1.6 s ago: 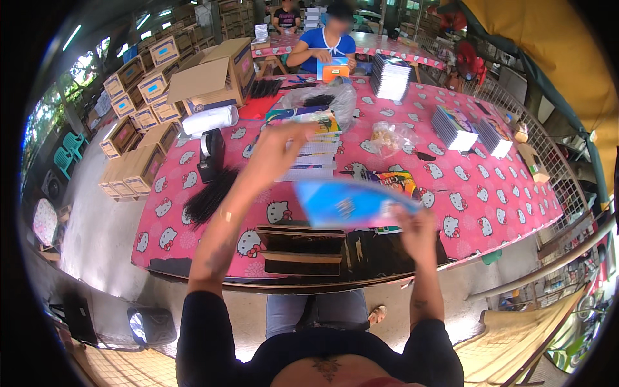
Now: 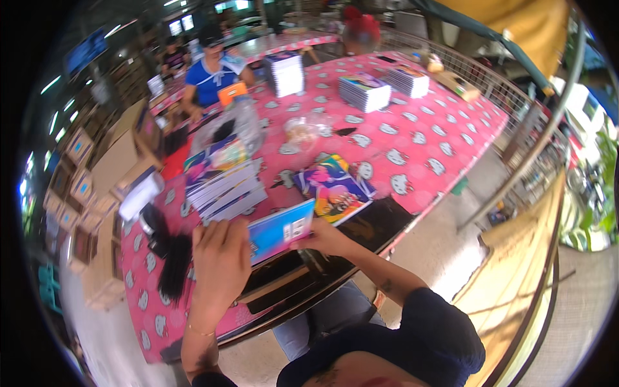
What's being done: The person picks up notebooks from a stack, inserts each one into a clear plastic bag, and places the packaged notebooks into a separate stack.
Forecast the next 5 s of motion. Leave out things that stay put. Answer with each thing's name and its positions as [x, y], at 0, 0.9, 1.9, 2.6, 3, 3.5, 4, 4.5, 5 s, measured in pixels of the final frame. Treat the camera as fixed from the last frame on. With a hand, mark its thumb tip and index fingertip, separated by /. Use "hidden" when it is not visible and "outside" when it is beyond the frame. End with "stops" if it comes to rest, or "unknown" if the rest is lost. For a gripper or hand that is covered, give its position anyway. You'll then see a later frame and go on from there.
colorful Glam Girl notebook with blue back: [271, 235] [266, 258] [275, 245] [268, 246] [267, 251] stops
black spiral binding coil: hidden hidden [217, 276] [211, 270] [217, 269] [220, 268] [225, 269] [234, 265] [237, 262]
left hand: [241, 241]/[243, 228] [201, 262]/[197, 261] [219, 275]/[217, 268] [211, 272]/[208, 269] [218, 271]/[213, 269] [222, 272]/[210, 259] [244, 275]/[210, 259] [242, 272]/[213, 253] [256, 271]/[233, 249]
right hand: [293, 248]/[287, 235] [300, 234]/[302, 202] [228, 270]/[230, 264] [228, 273]/[228, 268] [242, 266]/[239, 263] [243, 267]/[240, 264] [242, 269]/[240, 265] [259, 264]/[251, 260] [258, 262]/[243, 246]

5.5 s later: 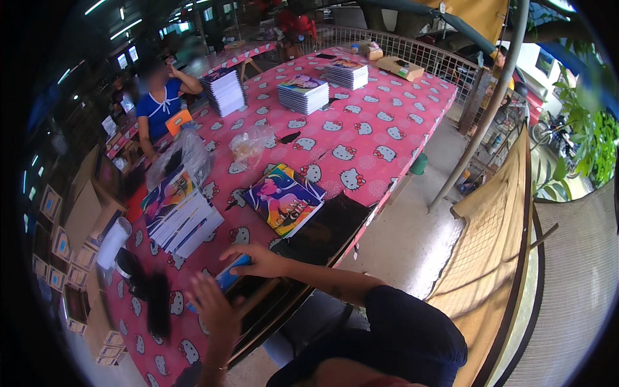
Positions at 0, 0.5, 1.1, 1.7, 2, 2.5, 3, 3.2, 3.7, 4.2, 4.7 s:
colorful Glam Girl notebook with blue back: [224, 278] [218, 287] [217, 289] [212, 293] [212, 291] [206, 234] [279, 201] [269, 206] stops
colorful Glam Girl notebook with blue back: [168, 195] [168, 195] [168, 195] [168, 195] [168, 195] [168, 195] [166, 197] [213, 237] [231, 253] [231, 281] [241, 271]
black spiral binding coil: [205, 288] [205, 292] [210, 287] [208, 289] [209, 287] [236, 253] [263, 218] [259, 219] [249, 224] stops
left hand: [235, 298]/[212, 280] [246, 296]/[215, 273] [259, 287]/[231, 263] [241, 273]/[226, 261] [238, 270]/[230, 267] [211, 266]/[204, 252] [159, 228]/[157, 217] [171, 252]/[169, 237] [193, 268]/[189, 256] [214, 314]/[199, 306] [174, 296]/[170, 294]
right hand: [233, 273]/[223, 259] [241, 277]/[231, 265] [244, 274]/[241, 273] [245, 269]/[241, 265] [248, 258]/[242, 258] [243, 281]/[237, 233] [284, 194]/[283, 161] [249, 242]/[242, 212] [254, 262]/[249, 256] [250, 271]/[243, 248] [257, 268]/[253, 250]

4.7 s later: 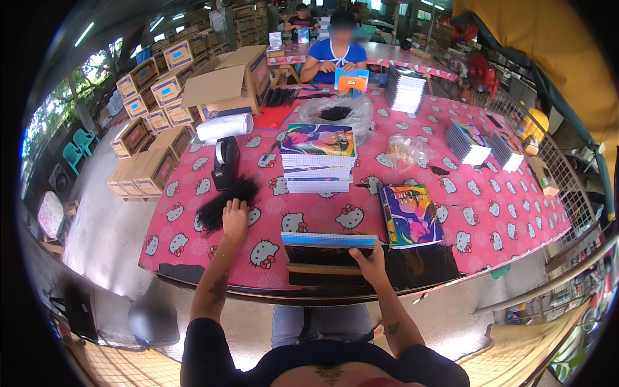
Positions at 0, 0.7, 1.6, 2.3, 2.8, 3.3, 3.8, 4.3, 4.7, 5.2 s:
black spiral binding coil: hidden [241, 222] [273, 234] [277, 235] [276, 232] [278, 234] [287, 235] [293, 237] [300, 236] [311, 237]
left hand: [245, 210]/[244, 205] [252, 218]/[248, 206] [279, 239]/[278, 234] [286, 236]/[282, 232] [293, 243]/[285, 227] [300, 242]/[286, 221] [312, 260]/[291, 228] [318, 257]/[307, 221] [326, 268]/[317, 231] [336, 263]/[329, 235]
right hand: [349, 250]/[358, 234] [305, 254]/[307, 231] [288, 238]/[290, 234] [305, 239]/[299, 232] [304, 239]/[299, 233] [305, 240]/[300, 234] [326, 242]/[320, 231] [327, 242]/[323, 234] [327, 242]/[324, 230] [349, 252]/[355, 229]

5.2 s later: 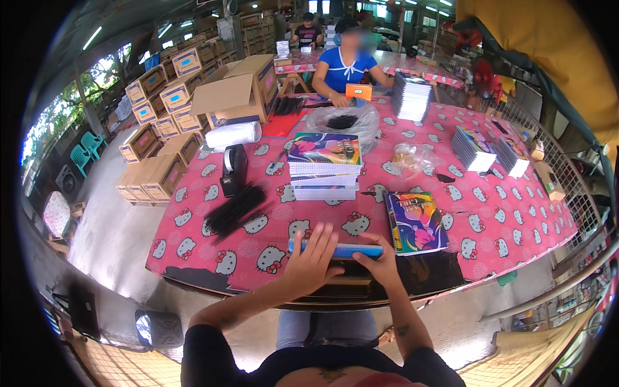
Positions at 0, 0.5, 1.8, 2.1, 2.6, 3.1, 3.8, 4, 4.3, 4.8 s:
colorful Glam Girl notebook with blue back: [336, 251] [324, 249] [317, 242] [315, 243] [316, 241] [364, 232] [413, 220] stops
colorful Glam Girl notebook with blue back: [324, 148] [324, 148] [324, 148] [324, 148] [324, 148] [324, 148] [352, 228] [349, 233] [345, 233] [339, 241]
black spiral binding coil: [314, 243] [311, 239] [316, 235] [317, 237] [318, 235] [367, 211] [378, 218] stops
left hand: [339, 270]/[333, 242] [336, 261]/[320, 226] [356, 274]/[354, 237] [349, 249]/[348, 236] [347, 247]/[348, 239] [330, 189]/[336, 177] [335, 212]/[346, 198] [332, 220]/[340, 206] [324, 225]/[332, 209] [268, 222]/[266, 216]
right hand: [353, 258]/[358, 236] [342, 254]/[348, 245] [348, 256]/[346, 243] [360, 249]/[358, 238] [361, 246]/[360, 241] [400, 245]/[397, 229] [367, 250]/[371, 237] [360, 252]/[360, 245] [355, 251]/[361, 236] [359, 248]/[365, 235]

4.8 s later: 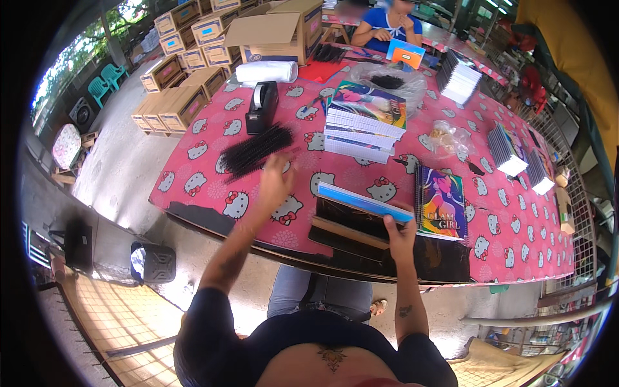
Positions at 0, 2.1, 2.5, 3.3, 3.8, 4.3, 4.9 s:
black spiral binding coil: hidden [308, 188] [321, 187] [304, 190] [311, 190] [318, 192] [317, 187]
left hand: [292, 168]/[291, 161] [325, 196]/[321, 188] [333, 193]/[324, 184] [315, 197]/[311, 189] [318, 197]/[315, 189] [342, 220]/[329, 182] [349, 214]/[343, 175]
right hand: [384, 216]/[392, 204] [345, 201]/[340, 190] [351, 200]/[347, 194] [339, 202]/[340, 190] [334, 199]/[336, 190] [348, 202]/[346, 195] [360, 210]/[358, 190]

